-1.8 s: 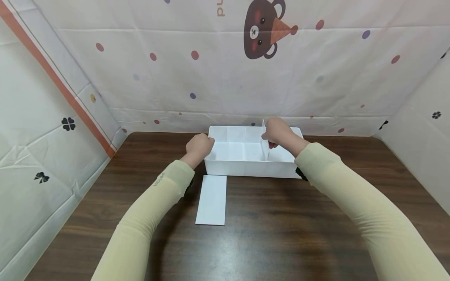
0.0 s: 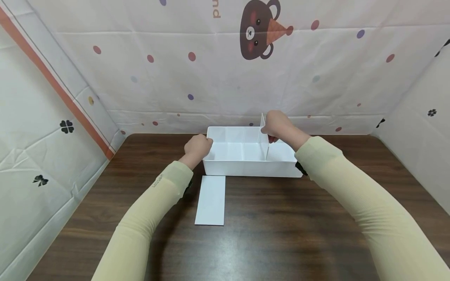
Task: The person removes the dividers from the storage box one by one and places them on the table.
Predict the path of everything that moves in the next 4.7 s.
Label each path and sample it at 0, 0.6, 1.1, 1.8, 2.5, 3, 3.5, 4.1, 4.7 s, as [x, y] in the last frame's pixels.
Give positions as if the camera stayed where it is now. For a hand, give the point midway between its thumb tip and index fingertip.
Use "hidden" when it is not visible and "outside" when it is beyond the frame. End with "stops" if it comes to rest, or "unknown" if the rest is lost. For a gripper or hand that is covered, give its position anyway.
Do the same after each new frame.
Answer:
white plastic divider: [264, 137] [265, 136] [265, 136] [266, 134] [265, 131] [259, 139] [252, 162] [248, 195] [244, 203]
right hand: [270, 133] [270, 130] [270, 128] [272, 127] [274, 125] [266, 136] [261, 159] [258, 192] [254, 202]

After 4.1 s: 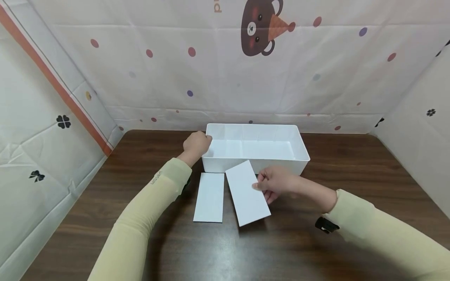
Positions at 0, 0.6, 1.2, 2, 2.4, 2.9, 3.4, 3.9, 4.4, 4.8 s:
white plastic divider: [247, 193] [243, 200] [239, 197] stops
right hand: [257, 190] [253, 200] [251, 201] [249, 188] [255, 145] [250, 141] [245, 145] stops

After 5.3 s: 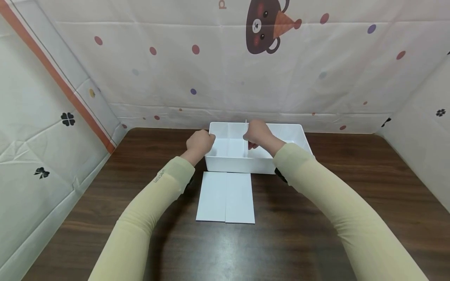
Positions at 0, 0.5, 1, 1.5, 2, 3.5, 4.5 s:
white plastic divider: [246, 140] [247, 138] [246, 138] [247, 136] [247, 135] [249, 133] [249, 131]
right hand: [250, 140] [250, 134] [250, 134] [251, 134] [252, 133] [253, 128] [254, 122]

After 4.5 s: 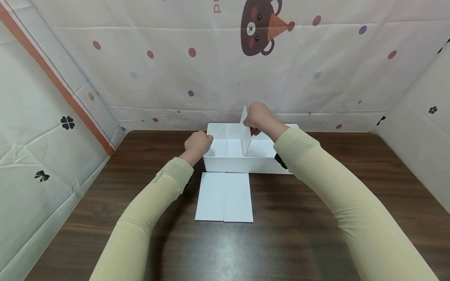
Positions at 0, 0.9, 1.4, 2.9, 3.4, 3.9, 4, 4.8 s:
white plastic divider: [245, 131] [250, 127] [260, 142] [267, 196] [265, 196] stops
right hand: [251, 122] [259, 124] [268, 140] [277, 198] [275, 200] [276, 200] [277, 198] [265, 160]

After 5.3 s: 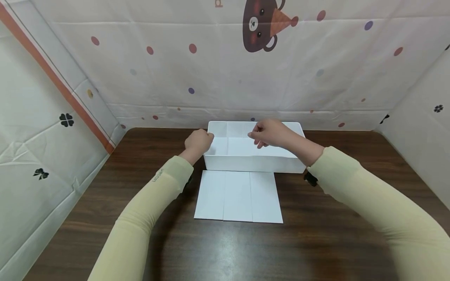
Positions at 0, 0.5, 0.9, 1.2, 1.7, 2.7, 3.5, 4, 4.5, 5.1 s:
right hand: [253, 138] [235, 135] [228, 140] [226, 142] [228, 143] [228, 140] [227, 138] [227, 131] stops

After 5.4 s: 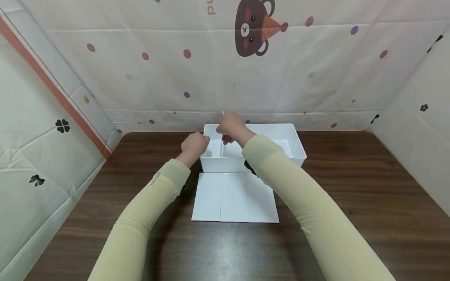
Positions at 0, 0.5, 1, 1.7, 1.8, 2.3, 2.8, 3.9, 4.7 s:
white plastic divider: [222, 133] [222, 133] [223, 130] [225, 127] [226, 124] [236, 121] [263, 126] [296, 191] [290, 197]
right hand: [223, 128] [223, 128] [223, 126] [229, 122] [230, 121] [243, 119] [270, 125] [304, 192] [298, 199]

